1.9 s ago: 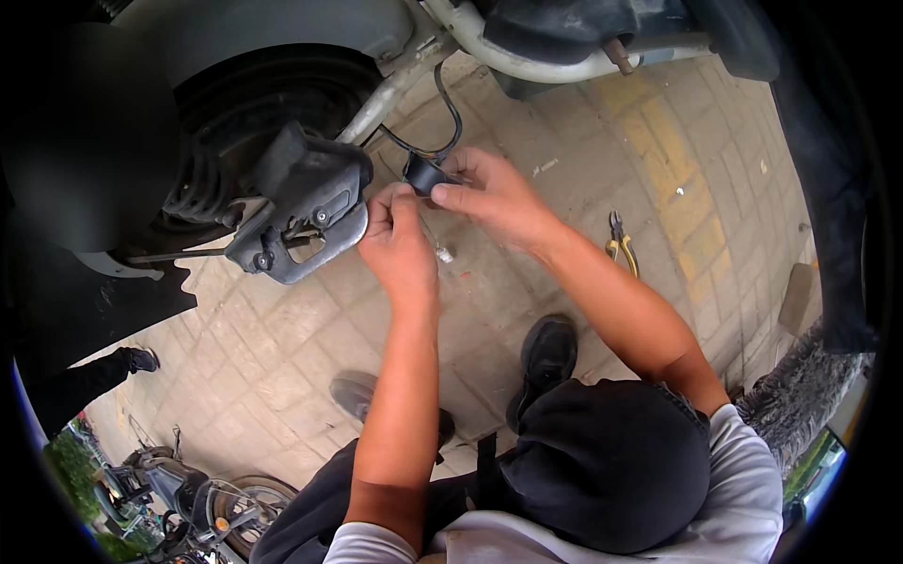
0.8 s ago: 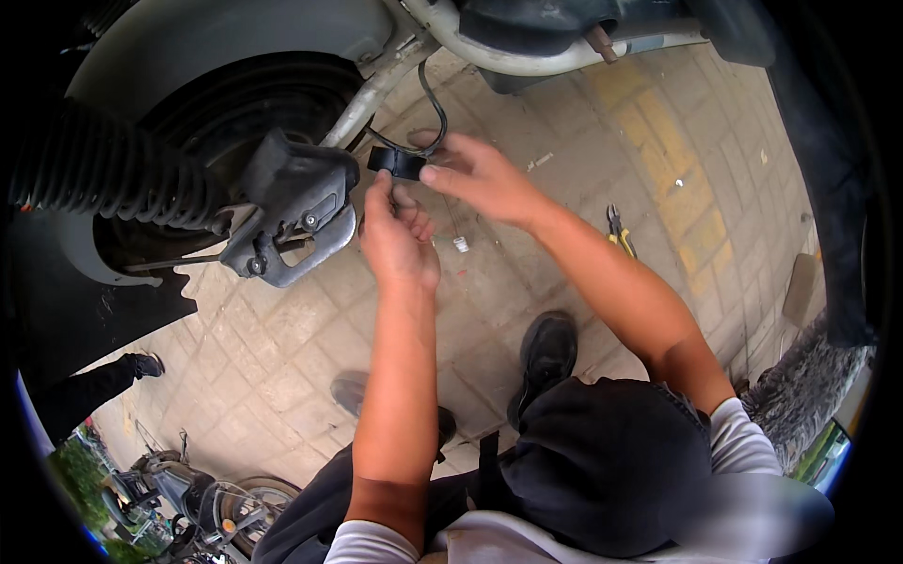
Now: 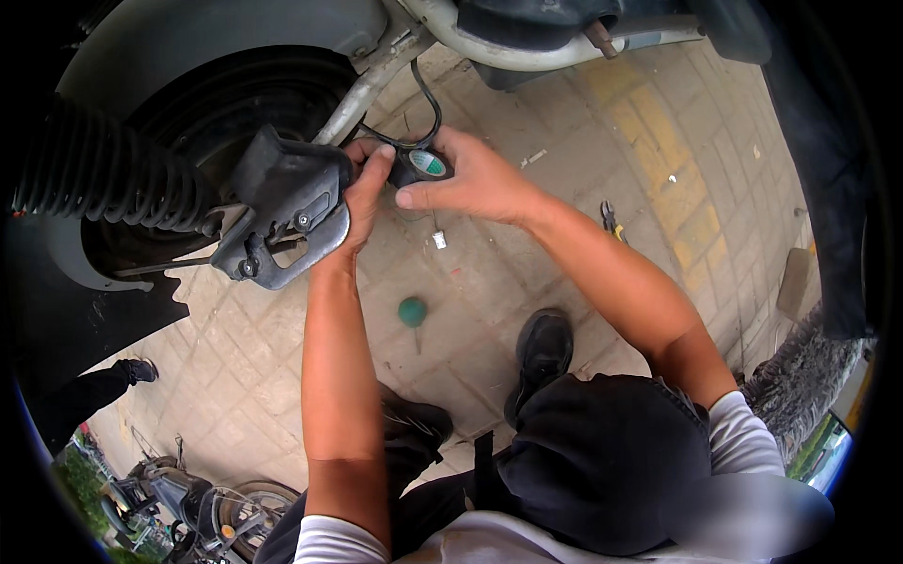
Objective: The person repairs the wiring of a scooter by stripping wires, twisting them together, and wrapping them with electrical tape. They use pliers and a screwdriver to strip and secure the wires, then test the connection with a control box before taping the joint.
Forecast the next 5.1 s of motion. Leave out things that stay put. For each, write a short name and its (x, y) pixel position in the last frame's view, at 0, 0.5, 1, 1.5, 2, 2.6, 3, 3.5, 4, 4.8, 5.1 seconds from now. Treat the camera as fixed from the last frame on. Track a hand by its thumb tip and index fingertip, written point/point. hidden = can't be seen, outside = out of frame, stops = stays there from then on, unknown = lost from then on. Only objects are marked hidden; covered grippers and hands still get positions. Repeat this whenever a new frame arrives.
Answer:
black electrical tape roll: (422, 169) (423, 172) (462, 363) (613, 224) (624, 224) (624, 224) (624, 224) (624, 224) (624, 224) (624, 224) (633, 223)
left hand: (388, 152)/(391, 161) (390, 150)/(397, 156) (399, 144)/(407, 150) (394, 152)/(403, 162) (390, 158)/(406, 167) (397, 153)/(405, 142) (400, 149)/(405, 142) (399, 148)/(407, 144) (407, 141)/(419, 139) (424, 138)/(414, 132) (423, 137)/(414, 133)
right hand: (404, 205)/(404, 148) (398, 212)/(407, 162) (457, 377)/(442, 341) (603, 232)/(626, 209) (480, 173)/(482, 149) (428, 138)/(434, 126) (417, 120)/(426, 110) (433, 156)/(427, 144) (461, 131)/(460, 133) (587, 191)/(601, 190) (599, 236)/(620, 222)

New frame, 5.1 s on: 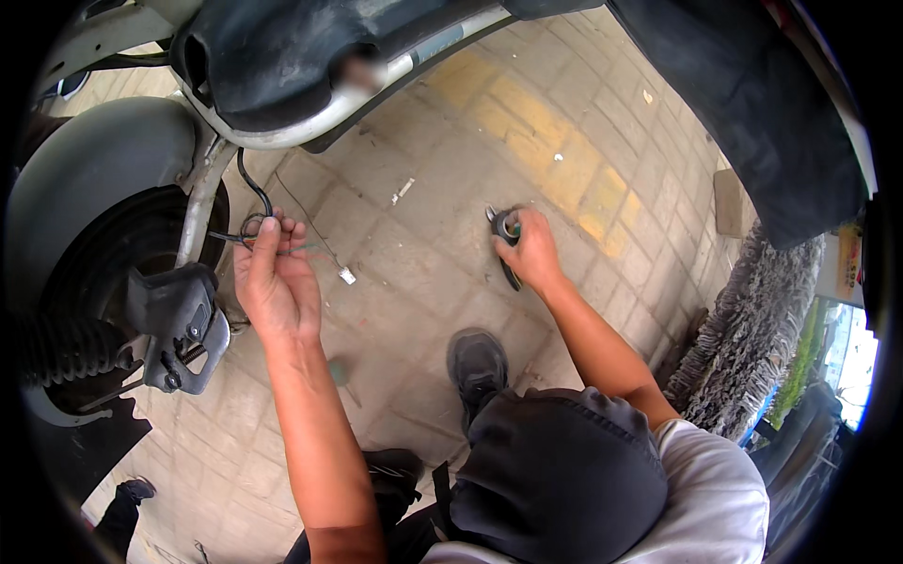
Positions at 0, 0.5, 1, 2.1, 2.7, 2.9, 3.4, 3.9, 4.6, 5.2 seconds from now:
black electrical tape roll: (508, 226) (478, 210) stops
yellow and black pliers: (505, 251) (500, 249) (414, 265) (281, 245) (350, 262) (390, 240) (317, 263) (279, 238) (289, 220) (290, 223)
left hand: (267, 223)/(260, 221) (266, 226)/(259, 221) (273, 220)/(264, 219) (271, 215)/(263, 218) (276, 216)/(275, 213) (293, 270)/(293, 258) (306, 267)/(310, 254) (295, 241)/(305, 230) (273, 239)/(284, 232) (264, 237)/(275, 236)
right hand: (494, 242)/(511, 221) (502, 263)/(525, 254) (446, 287)/(446, 274) (356, 250)/(350, 227) (398, 251)/(396, 232) (413, 260)/(408, 242) (359, 273)/(360, 256) (328, 242)/(333, 230) (338, 221)/(346, 205) (339, 223)/(345, 204)

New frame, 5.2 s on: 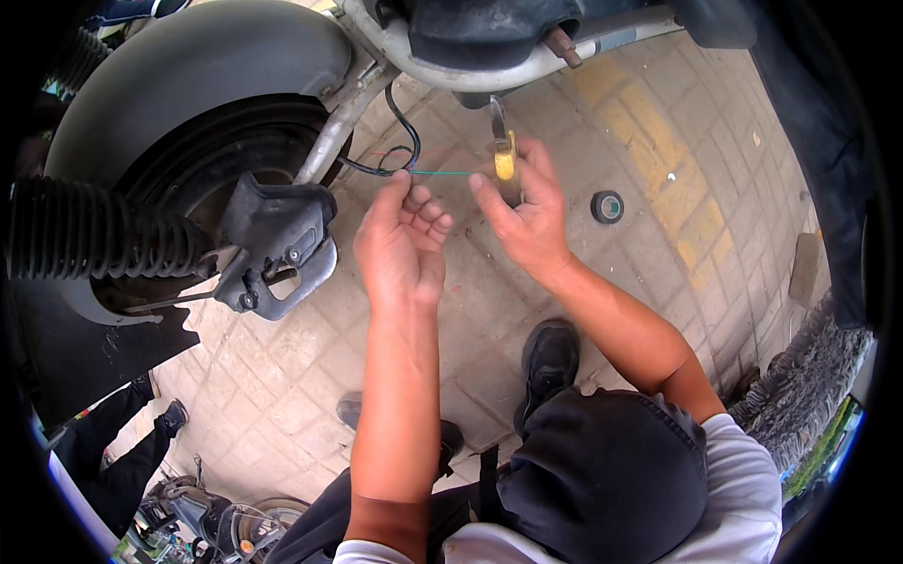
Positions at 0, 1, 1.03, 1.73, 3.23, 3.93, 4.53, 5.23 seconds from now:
yellow and black pliers: (504, 161) (453, 224) (453, 224) (450, 222) (476, 219) (457, 209) (448, 204) (492, 228)
left hand: (397, 177)/(407, 179) (402, 178)/(407, 181) (401, 178)/(407, 182) (395, 201)/(391, 192) (399, 182)/(395, 174) stops
right hand: (479, 183)/(488, 167) (452, 261)/(464, 253) (452, 261)/(465, 253) (455, 254)/(470, 241) (470, 243)/(481, 229) (461, 239)/(468, 215) (458, 233)/(466, 213) (500, 246)/(508, 232)

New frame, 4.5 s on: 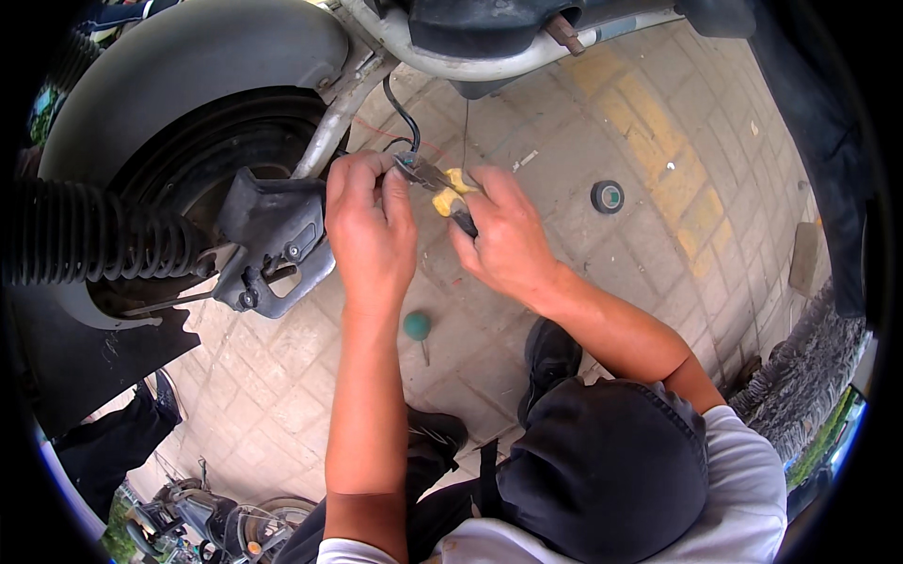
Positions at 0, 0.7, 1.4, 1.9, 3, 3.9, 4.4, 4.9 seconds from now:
yellow and black pliers: (449, 195) (493, 219) hidden hidden hidden (539, 229) stops
right hand: (458, 225)/(465, 205) (500, 237)/(507, 223) (423, 159)/(427, 179) (422, 156)/(423, 172) (411, 163)/(409, 180) (415, 161)/(417, 184) (418, 160)/(414, 174) (419, 169)/(424, 161)

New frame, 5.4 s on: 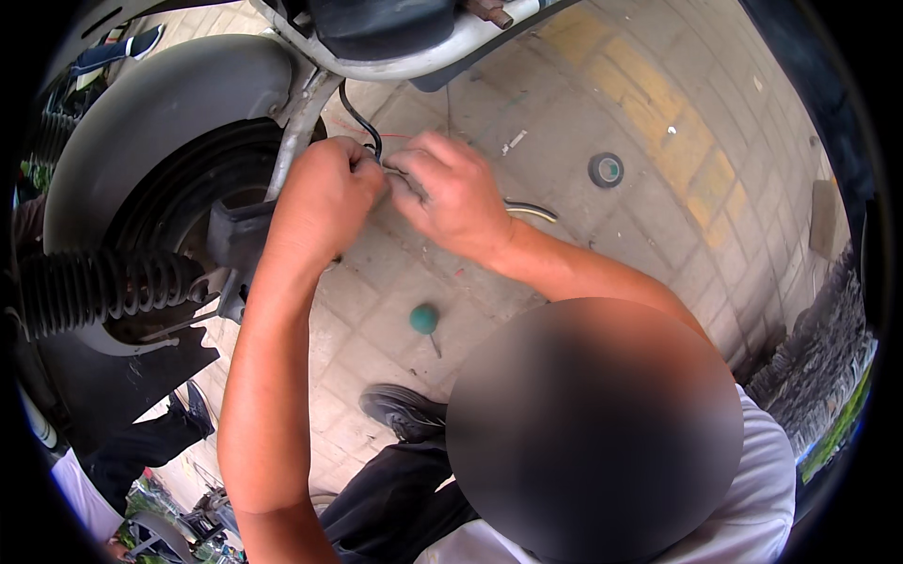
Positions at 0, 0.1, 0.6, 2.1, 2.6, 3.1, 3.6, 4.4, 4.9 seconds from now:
black cable with colored wires: (378, 154) (375, 152) (377, 152) (378, 169) (374, 170) (379, 166) (406, 161) (397, 154) (386, 163)
left hand: (368, 166)/(364, 172) (366, 165)/(364, 173) (365, 162)/(367, 176) (359, 194)/(367, 183) (362, 193)/(367, 178) (364, 195)/(368, 179) (398, 194)/(397, 186) (397, 192)/(396, 177) (382, 194)/(389, 181)
right hand: (400, 188)/(397, 166) (396, 191)/(395, 167) (386, 181)/(384, 166) (383, 175)/(392, 187) (387, 190)/(393, 172) (390, 185)/(396, 185) (421, 178)/(414, 178) (409, 171)/(400, 178) (401, 169)/(396, 180)

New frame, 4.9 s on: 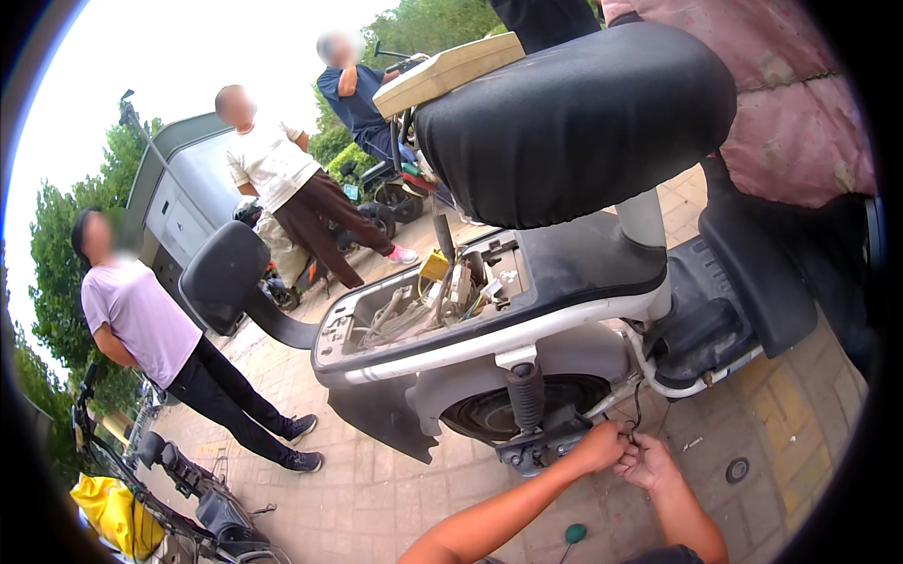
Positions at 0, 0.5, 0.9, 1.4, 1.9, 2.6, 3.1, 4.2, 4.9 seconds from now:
beige tester box with LEDs: (447, 75) (457, 89) (419, 95) (490, 368) (565, 413) (487, 399) (487, 399) (539, 419) (546, 412)
left hand: (626, 441)/(629, 437) (397, 56)/(399, 100) (370, 106)/(381, 103) (473, 430)/(433, 370) (547, 447)/(526, 421) (471, 443)/(462, 435) (474, 429)/(466, 421) (484, 402)/(489, 374) (501, 373)/(535, 350)
right hand: (635, 434)/(630, 439) (635, 428)/(633, 435) (636, 425)/(635, 432) (638, 432)/(639, 434) (634, 428)/(631, 440) (633, 430)/(632, 436) (635, 433)/(635, 434) (585, 401)/(594, 372) (608, 405)/(606, 375)

